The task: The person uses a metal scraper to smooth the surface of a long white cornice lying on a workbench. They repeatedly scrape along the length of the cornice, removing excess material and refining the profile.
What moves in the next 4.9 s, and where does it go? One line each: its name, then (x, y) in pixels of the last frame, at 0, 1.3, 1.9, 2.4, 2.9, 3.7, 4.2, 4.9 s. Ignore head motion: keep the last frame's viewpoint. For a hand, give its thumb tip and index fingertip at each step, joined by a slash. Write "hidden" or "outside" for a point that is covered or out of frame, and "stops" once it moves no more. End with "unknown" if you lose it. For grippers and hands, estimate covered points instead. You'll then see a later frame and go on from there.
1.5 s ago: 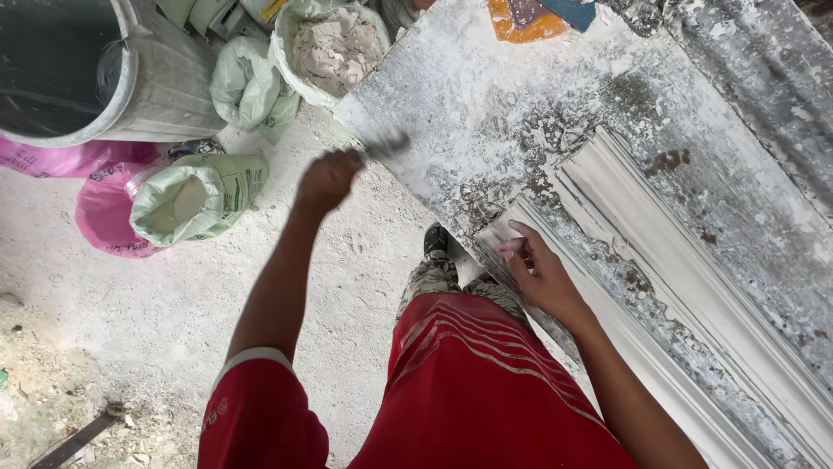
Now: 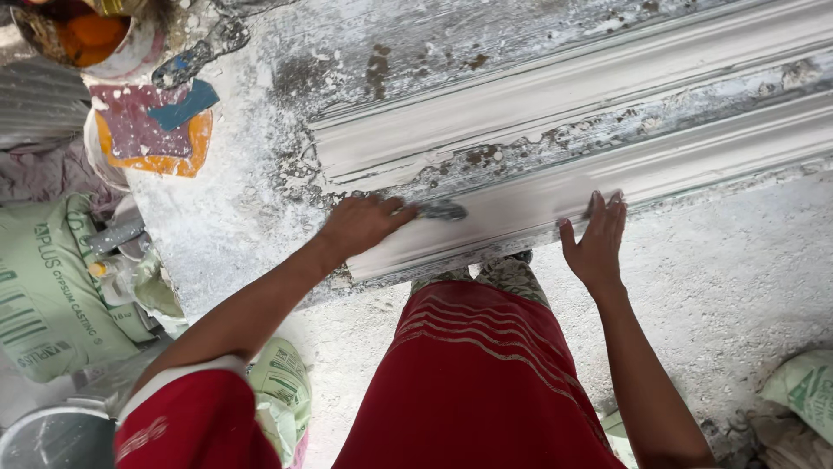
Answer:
metal scraper with purple handle: (429, 210) (638, 152) (757, 125) outside outside outside outside outside
left hand: (392, 220)/(418, 206) (600, 158)/(620, 150) (712, 135)/(735, 121) outside outside outside outside outside
right hand: (563, 223)/(600, 193) (677, 194)/(711, 165) (736, 197)/(760, 174) outside outside outside outside outside

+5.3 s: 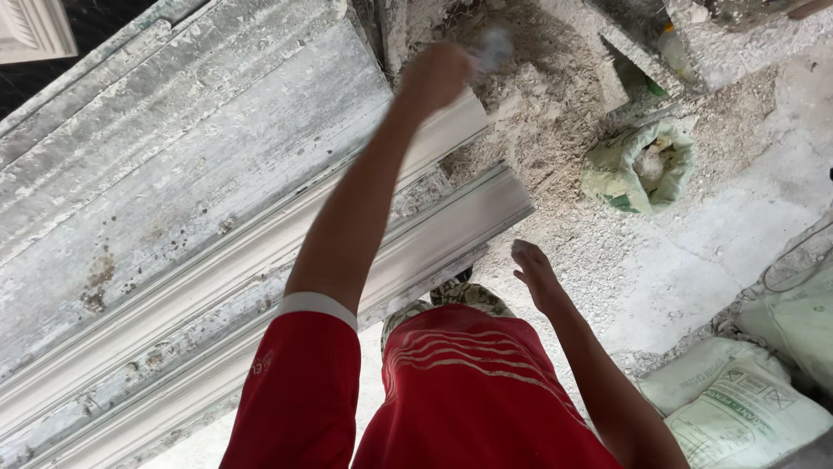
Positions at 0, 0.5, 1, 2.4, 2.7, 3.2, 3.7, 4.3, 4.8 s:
metal scraper with purple handle: (484, 55) (302, 117) (268, 375) outside outside outside outside outside outside
left hand: (472, 61)/(462, 82) (301, 117)/(282, 114) (293, 387)/(269, 384) outside outside outside outside outside outside
right hand: (514, 247)/(514, 238) (536, 242)/(530, 233) (378, 265)/(375, 265) outside outside outside outside outside outside

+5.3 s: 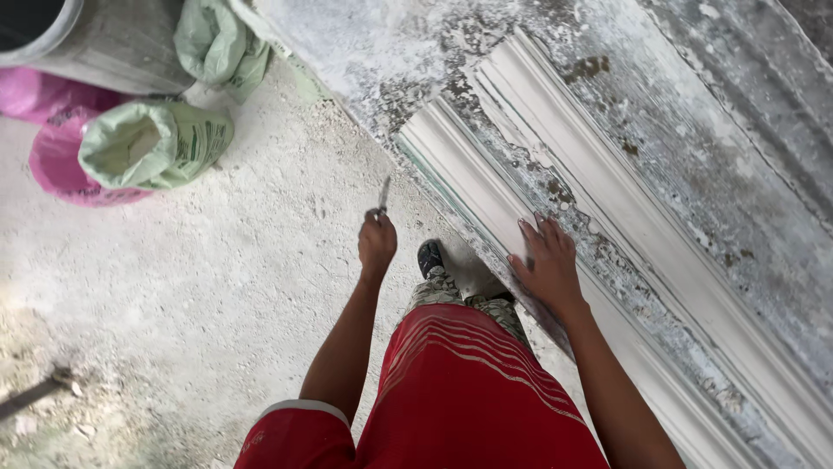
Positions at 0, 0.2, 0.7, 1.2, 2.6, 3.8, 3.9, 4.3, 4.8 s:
metal scraper with purple handle: (383, 202) (411, 201) (377, 191) (426, 178) (455, 201) (578, 336) (589, 347) (641, 400) (664, 420)
left hand: (383, 205)/(373, 199) (418, 212)/(413, 210) (371, 225)/(364, 203) (386, 188)/(408, 180) (425, 199)/(437, 199) (548, 330)/(555, 328) (559, 342)/(564, 340) (611, 395)/(614, 391) (643, 414)/(643, 408)
right hand: (511, 258)/(522, 222) (522, 266)/(535, 236) (543, 326)/(562, 313) (524, 346)/(551, 340) (521, 325)/(562, 327) (519, 347)/(562, 363) (518, 355)/(560, 371) (544, 399)/(577, 407) (589, 453)/(609, 452)

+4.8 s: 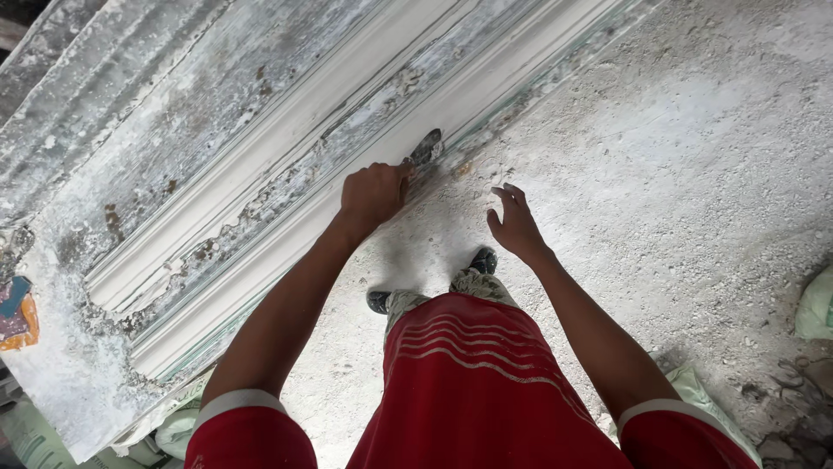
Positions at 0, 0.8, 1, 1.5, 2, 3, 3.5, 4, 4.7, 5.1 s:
metal scraper with purple handle: (419, 152) (443, 130) (455, 125) (600, 13) (617, 1) outside outside outside outside outside
left hand: (405, 177)/(411, 170) (434, 154)/(438, 147) (439, 155)/(442, 145) (582, 47)/(586, 46) (597, 30)/(592, 33) (642, 0)/outside outside outside outside outside
right hand: (486, 208)/(492, 183) (522, 200)/(525, 178) (528, 198)/(533, 178) (578, 127)/(587, 106) (643, 60)/(651, 41) outside outside outside outside outside

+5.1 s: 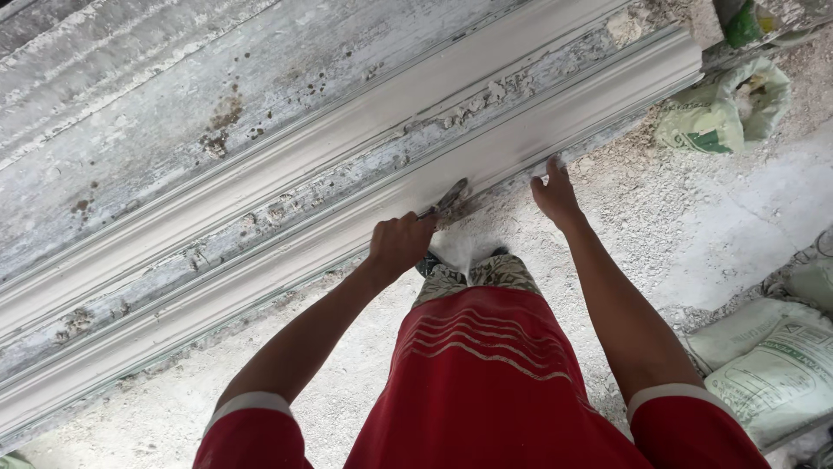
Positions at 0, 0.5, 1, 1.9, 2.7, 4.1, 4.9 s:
metal scraper with purple handle: (444, 202) (445, 198) (487, 175) (572, 131) (651, 93) (554, 177) (515, 202)
left hand: (425, 230)/(434, 218) (436, 225)/(443, 212) (472, 204)/(478, 190) (547, 168)/(549, 157) (626, 129)/(628, 124) (562, 170)/(574, 179) (530, 196)/(534, 202)
right hand: (525, 170)/(550, 141) (526, 172)/(544, 146) (599, 156)/(590, 147) (641, 109)/(630, 100) (681, 88)/(644, 89) (644, 145)/(629, 147) (570, 176)/(559, 178)

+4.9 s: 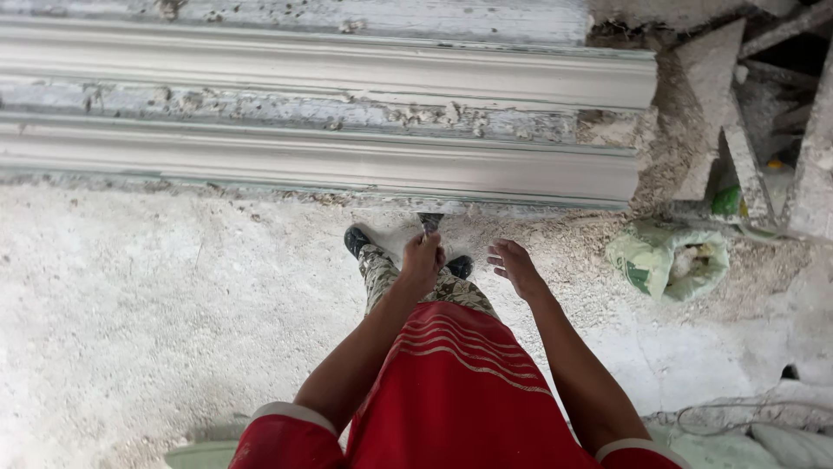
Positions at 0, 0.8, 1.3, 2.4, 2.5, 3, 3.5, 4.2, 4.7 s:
metal scraper with purple handle: (429, 227) (335, 317) (204, 350) outside outside outside outside outside outside
left hand: (444, 229)/(445, 237) (331, 340)/(324, 333) (216, 360)/(210, 365) outside outside outside outside outside outside
right hand: (491, 233)/(486, 231) (410, 318)/(416, 323) (245, 311)/(261, 303) outside outside outside outside outside outside

